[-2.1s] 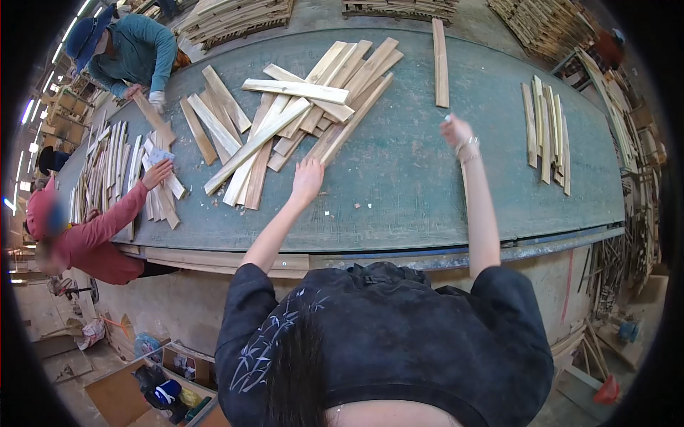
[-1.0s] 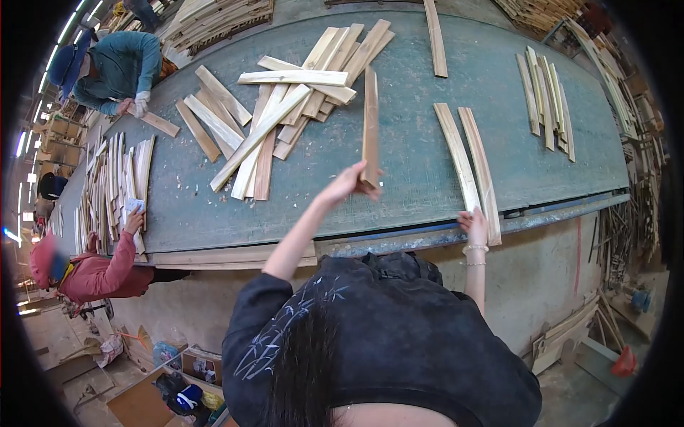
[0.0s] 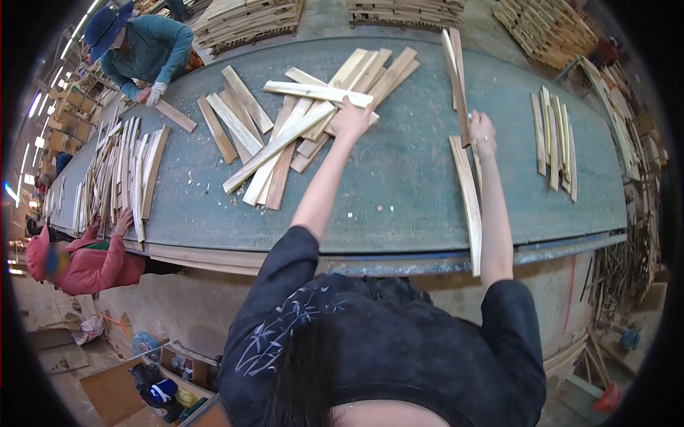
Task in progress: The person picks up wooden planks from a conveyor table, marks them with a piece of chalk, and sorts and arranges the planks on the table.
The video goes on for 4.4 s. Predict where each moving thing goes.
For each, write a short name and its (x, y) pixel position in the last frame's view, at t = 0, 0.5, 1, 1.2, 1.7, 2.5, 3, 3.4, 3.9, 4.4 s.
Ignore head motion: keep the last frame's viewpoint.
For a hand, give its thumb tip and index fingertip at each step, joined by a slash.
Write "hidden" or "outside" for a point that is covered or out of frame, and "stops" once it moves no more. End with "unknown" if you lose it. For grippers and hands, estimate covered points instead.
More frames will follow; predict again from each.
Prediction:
white chalk piece: (470, 115) (444, 165) (358, 93) (347, 104) (343, 172) (323, 215) (333, 214) (387, 208) (442, 214) (454, 227)
dark brown plank: (460, 85) (454, 98) stops
pale plank with bark edge: (278, 145) (278, 145) (278, 145) (280, 143) (275, 183) (251, 182) (279, 170) (346, 190) (424, 190) (439, 201)
pale plank with knot: (318, 93) (314, 89) (315, 92) (306, 91) (315, 126) (304, 172) (318, 164) stops
pale cream plank: (331, 95) (331, 95) (331, 95) (327, 98) (323, 146) (303, 188) (314, 191) (312, 183) stops
left hand: (372, 105)/(343, 99) (372, 101)/(342, 96) (263, 170)/(244, 157) (245, 181)/(232, 172) (246, 205)/(277, 212) (224, 205)/(251, 205) (250, 206)/(289, 206) (327, 221)/(364, 224) (397, 257)/(423, 257) (411, 265)/(408, 270)
right hand: (473, 110)/(473, 120) (448, 158)/(444, 168) (356, 86)/(360, 95) (342, 100)/(349, 111) (348, 164)/(343, 176) (327, 210)/(317, 220) (334, 207)/(332, 211) (390, 203)/(380, 210) (452, 207)/(436, 220) (469, 226)/(452, 229)

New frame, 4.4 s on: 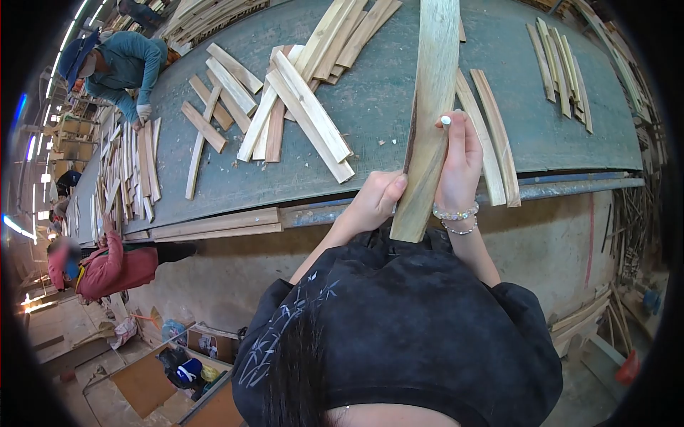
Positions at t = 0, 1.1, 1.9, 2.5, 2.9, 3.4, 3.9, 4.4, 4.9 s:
white chalk piece: (445, 121) (411, 111) (406, 99) (388, 97) (373, 135) (343, 153) (371, 136) (375, 123) (428, 122)
pale plank with bark edge: (432, 112) (412, 117) (407, 117) (389, 112) (371, 133) (368, 126) (365, 127) (371, 131) (368, 132)
left hand: (404, 176)/(407, 188) (385, 128)/(386, 123) (377, 143)/(378, 136) (360, 160)/(391, 174) (339, 161)/(374, 175) (362, 174)/(369, 174) (329, 149)/(364, 164) (341, 158)/(370, 175) (341, 166)/(364, 177)
right hand: (462, 116)/(442, 124) (421, 104)/(415, 114) (419, 90)/(406, 104) (392, 90)/(388, 103) (374, 138)/(376, 138) (350, 156)/(351, 151) (374, 137)/(380, 135) (376, 127)/(383, 126) (432, 117)/(435, 128)

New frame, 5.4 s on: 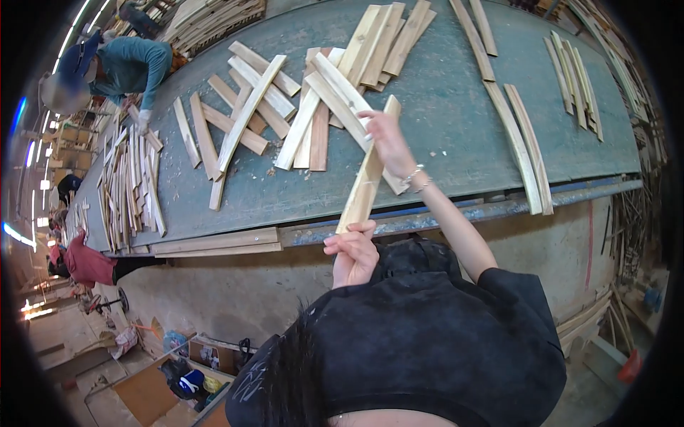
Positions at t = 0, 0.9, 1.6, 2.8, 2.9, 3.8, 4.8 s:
white chalk piece: (368, 137) (422, 130) (417, 141) (422, 154) (430, 139) hidden (305, 22)
pale plank with bark edge: (369, 171) (387, 150) (398, 156) (420, 154) (433, 136) (415, 55) (311, 30)
pale plank with knot: (347, 96) (347, 96) (347, 96) (347, 96) (347, 96) (347, 96) (280, 142)
pile of wooden planks: (379, 51) (379, 51) (379, 51) (379, 51) (379, 51) (370, 41) (234, 120)
left hand: (348, 229)/(347, 229) (364, 196)/(392, 211) (385, 189)/(422, 198) (400, 260)/(420, 244) (383, 232)/(397, 211) (287, 94)/(293, 89) (229, 115)/(227, 111)
right hand: (373, 128)/(370, 133) (427, 123)/(421, 131) (421, 138)/(423, 145) (422, 149)/(420, 156) (433, 133)/(438, 136) (407, 42)/(411, 48) (302, 17)/(305, 21)

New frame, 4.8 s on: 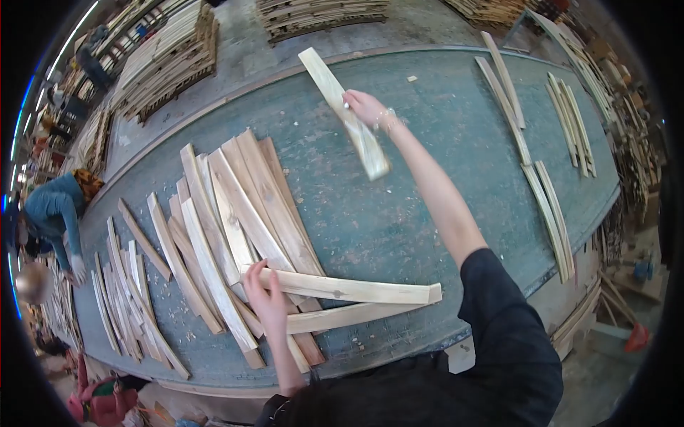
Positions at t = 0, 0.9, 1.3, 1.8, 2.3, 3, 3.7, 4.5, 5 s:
white chalk piece: (346, 105) (412, 303) (458, 332) (467, 335) (444, 311) (459, 333) (482, 324) (504, 315) (487, 293)
pale plank with bark edge: (345, 113) (358, 88) stops
pale plank with knot: (342, 287) (331, 278) (334, 273) (403, 296) (412, 306) (421, 301) (592, 162) hidden hidden
pale cream plank: (353, 315) (353, 315) (353, 315) (353, 315) (353, 315) (353, 315) (371, 318) (482, 322) (484, 286)
left hand: (274, 274)/(264, 263) (304, 306)/(290, 280) (308, 314)/(299, 320) (431, 361)/(442, 371) (432, 378)/(464, 366) (442, 371)/(472, 361) (311, 340)/(296, 325) (462, 342)/(486, 340) (467, 346)/(452, 338)
right hand: (344, 97)/(345, 102) (414, 297)/(408, 300) (469, 326)/(453, 328) (472, 329)/(464, 337) (446, 313)/(446, 311) (460, 336)/(462, 334) (619, 210)/(620, 209) (509, 311)/(503, 314) (492, 291)/(484, 287)

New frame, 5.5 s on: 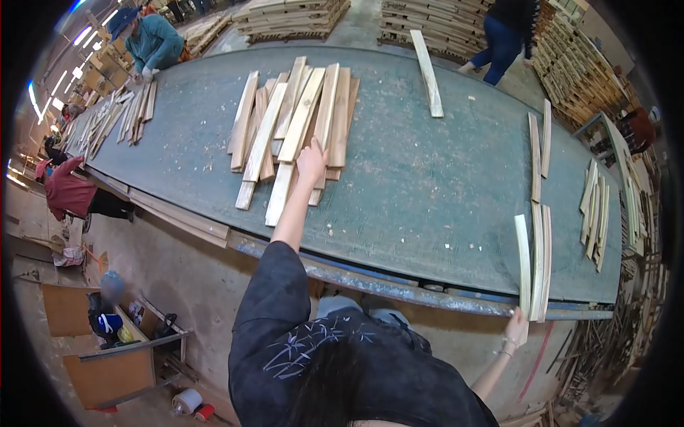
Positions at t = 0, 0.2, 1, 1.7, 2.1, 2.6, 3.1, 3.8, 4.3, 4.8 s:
white chalk piece: (471, 282) (477, 289) (419, 237) hidden hidden (501, 227) (471, 233) (352, 248) (420, 270) (542, 238)
tan wooden plank: (326, 107) (328, 131) (405, 229) (421, 197) (526, 133) (530, 139) stops
pale streaked plank: (282, 187) (282, 187) (282, 187) (282, 187) (282, 187) (282, 187) (282, 182) (326, 223) (425, 242) (478, 247)
left hand: (328, 150)/(313, 138) (320, 165)/(337, 167) (397, 278)/(417, 282) (373, 258)/(368, 249) (305, 226)/(296, 220) (308, 212)/(292, 191) (279, 212)/(264, 201) (334, 274)/(344, 279) (356, 309)/(356, 293) (505, 231)/(501, 228)
right hand: (516, 309)/(512, 311) (482, 285)/(478, 287) (423, 234)/(414, 241) (435, 221)/(428, 230) (543, 148)/(543, 155) (505, 223)/(498, 226) (477, 229)/(469, 234) (355, 243)/(347, 243) (426, 265)/(418, 269) (545, 238)/(542, 241)

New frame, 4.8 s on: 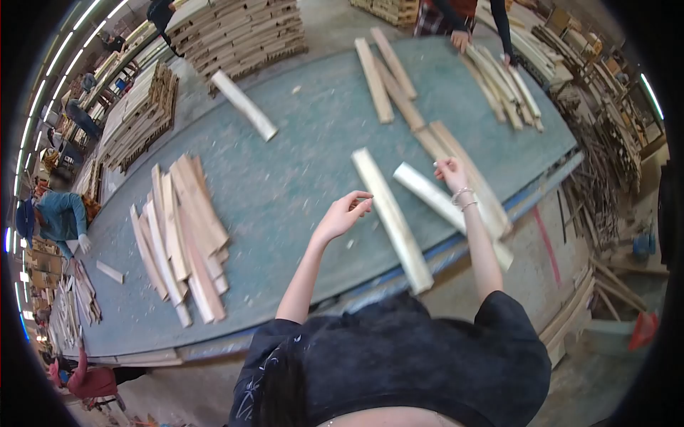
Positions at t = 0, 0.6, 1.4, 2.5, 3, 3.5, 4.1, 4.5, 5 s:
white chalk piece: (436, 164) (427, 94) (383, 78) (360, 87) (370, 104) (424, 134) (477, 171) (449, 191) (367, 234)
light tan plank: (454, 173) (454, 173) (454, 173) (454, 173) (454, 173) (454, 173) (454, 173) (432, 194) (348, 241)
pinkish tan plank: (473, 176) (473, 176) (473, 176) (473, 176) (473, 176) (473, 176) (467, 167) (445, 190) (360, 235)
dark brown plank: (399, 94) (397, 78) (401, 93) (382, 113) stops
pale cream plank: (449, 211) (449, 211) (449, 211) (449, 211) (449, 211) (449, 211) (449, 211) (455, 255) (369, 296)
tan wooden plank: (375, 80) (375, 80) (375, 80) (374, 110) (374, 108) (371, 76) stops
pale streaked plank: (393, 219) (393, 219) (393, 219) (393, 219) (393, 219) (393, 219) (393, 219) (393, 219) (339, 234)
left hand: (369, 203)/(370, 199) (421, 112)/(408, 112) (415, 105)/(424, 109) (377, 117)/(393, 121) (377, 114)/(394, 122) (400, 108)/(376, 101) (400, 121)/(387, 104) (371, 220)/(367, 215) (333, 255)/(321, 253)
right hand: (439, 162)/(439, 167) (430, 88)/(427, 94) (386, 78)/(388, 77) (362, 83)/(365, 82) (375, 104)/(376, 102) (450, 126)/(454, 132) (481, 162)/(477, 171) (453, 183)/(453, 192) (368, 226)/(370, 230)

